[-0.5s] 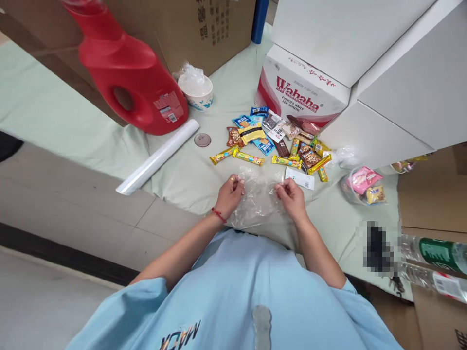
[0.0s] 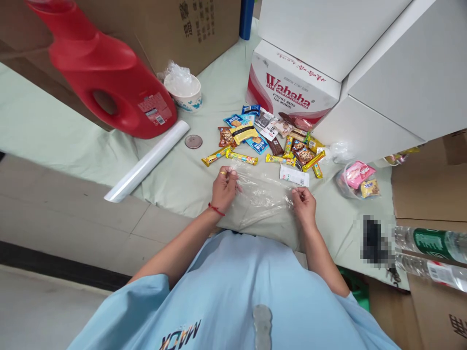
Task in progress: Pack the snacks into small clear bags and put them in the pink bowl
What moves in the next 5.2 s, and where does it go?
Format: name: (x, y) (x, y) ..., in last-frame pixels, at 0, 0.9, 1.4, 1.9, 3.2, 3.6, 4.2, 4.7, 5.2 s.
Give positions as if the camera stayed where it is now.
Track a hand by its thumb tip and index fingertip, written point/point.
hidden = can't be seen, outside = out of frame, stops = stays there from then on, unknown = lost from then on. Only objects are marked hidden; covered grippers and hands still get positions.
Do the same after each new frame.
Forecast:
white snack packet: (294, 175) (294, 175) (294, 175) (294, 175) (294, 175) (294, 175) (289, 176) (301, 182) (255, 195)
white snack packet: (267, 124) (267, 124) (267, 124) (267, 124) (279, 120) (322, 149) (294, 173) (301, 180) (256, 193)
left hand: (235, 172)/(235, 175) (246, 192)/(249, 183) (247, 192)/(250, 178) (245, 190)/(250, 175) (239, 192)/(241, 176) stops
right hand: (292, 190)/(293, 192) (296, 206)/(304, 191) (294, 214)/(303, 195) (295, 199)/(294, 189) (287, 125)/(283, 122) (326, 146)/(322, 143) (297, 183)/(293, 167) (304, 191)/(305, 179) (264, 206)/(259, 188)

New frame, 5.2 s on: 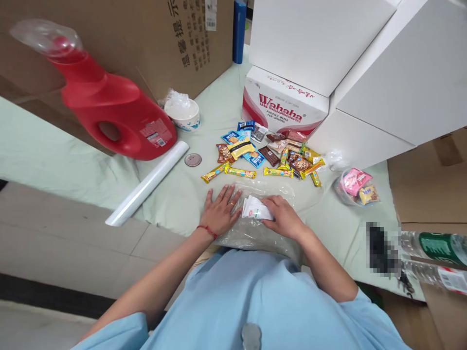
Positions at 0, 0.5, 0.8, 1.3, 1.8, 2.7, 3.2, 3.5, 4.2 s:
clear plastic wrap sheet: (259, 226) (259, 226) (259, 226) (259, 212) (259, 204) (245, 204) (259, 208) (263, 209) (267, 209)
white snack packet: (255, 209) (251, 211) (256, 212) (263, 212) (263, 212) (256, 209) (261, 206) (262, 207) (265, 208)
left hand: (240, 209)/(241, 192) (237, 207)/(241, 192) (225, 212)/(231, 196) (223, 226)/(224, 228) (222, 195)/(222, 189) (254, 216)/(258, 211) (231, 193)/(226, 188) (241, 204)/(241, 204) (267, 228)/(272, 208)
right hand: (265, 220)/(259, 202) (256, 221)/(251, 204) (263, 225)/(259, 206) (287, 237)/(282, 237) (293, 202)/(291, 198) (262, 212)/(258, 211) (261, 222)/(247, 213) (260, 221)/(248, 216) (288, 212)/(289, 210)

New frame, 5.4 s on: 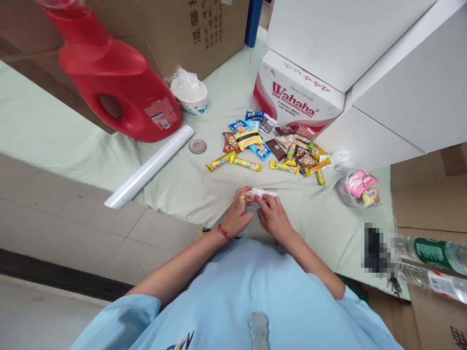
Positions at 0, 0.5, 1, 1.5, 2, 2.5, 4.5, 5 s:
clear plastic wrap sheet: (261, 195) (263, 193) (279, 211) (329, 197) (364, 187) (365, 182) hidden hidden
white snack packet: (261, 195) (261, 193) (274, 211) (325, 197) (362, 187) (362, 182) hidden hidden
white snack packet: (261, 195) (261, 193) (274, 211) (325, 197) (362, 187) (362, 182) hidden hidden
small clear bowl with pink snack packets: (360, 189) (360, 189) (360, 189) (360, 189) (360, 189) (357, 186) hidden (420, 163)
left hand: (249, 214)/(255, 199) (248, 203)/(244, 191) (285, 209)/(278, 203) (264, 209)/(255, 205) (260, 214)/(257, 210) (260, 214)/(259, 212) (246, 207)/(250, 205) (215, 102)/(206, 90)
right hand: (262, 209)/(255, 195) (271, 199)/(264, 196) (285, 214)/(284, 199) unknown

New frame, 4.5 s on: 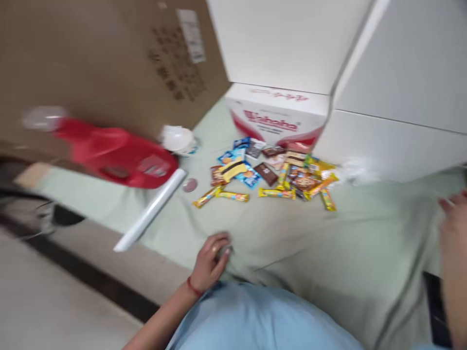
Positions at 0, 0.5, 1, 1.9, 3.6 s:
white paper bowl: (180, 142) (177, 141) (264, 231) (268, 253) (271, 253)
large crumpled plastic wad: (175, 135) (170, 135) (263, 231) hidden (348, 185)
left hand: (224, 250)/(228, 246) (192, 144)/(184, 136) (247, 256)/(254, 254) (247, 266)/(259, 263) (247, 273)/(256, 274)

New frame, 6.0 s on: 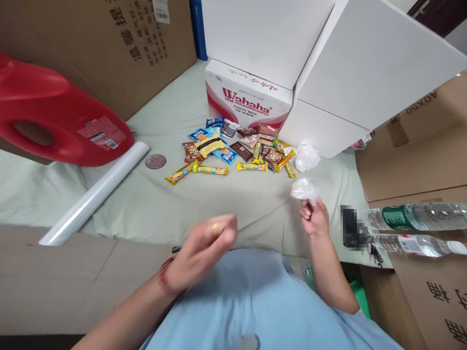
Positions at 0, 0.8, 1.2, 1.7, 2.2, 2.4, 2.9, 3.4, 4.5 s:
clear plastic wrap sheet: (304, 191) (242, 212) (247, 206) (243, 210) (255, 211) (254, 208) (244, 214) (258, 205) (239, 215)
right hand: (311, 195)/(311, 199) (247, 216)/(250, 212) (262, 209)/(265, 209) (251, 207)/(254, 202) (281, 203)/(283, 203) (283, 198)/(283, 202) (251, 211)/(252, 213) (247, 228)/(240, 229) (248, 193)/(248, 193)

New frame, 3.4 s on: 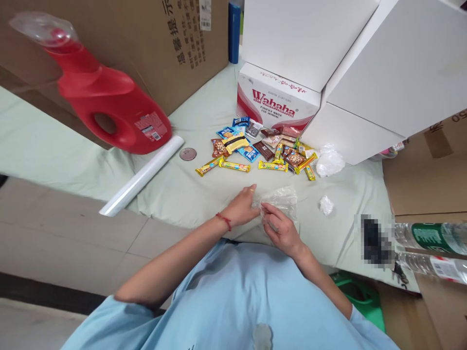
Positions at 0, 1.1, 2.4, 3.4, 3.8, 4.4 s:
clear plastic wrap sheet: (277, 203) (258, 210) (263, 212) (267, 196) (267, 193) (264, 203)
left hand: (261, 210)/(258, 191) (230, 218)/(234, 211) (247, 216)/(255, 191) (235, 187)/(238, 178) (237, 193)/(246, 183) (240, 186)/(242, 186)
right hand: (266, 223)/(259, 223) (268, 190)/(268, 191) (269, 199)/(268, 199) (295, 196)/(294, 194) (270, 199)/(271, 197) (242, 228)/(230, 217)

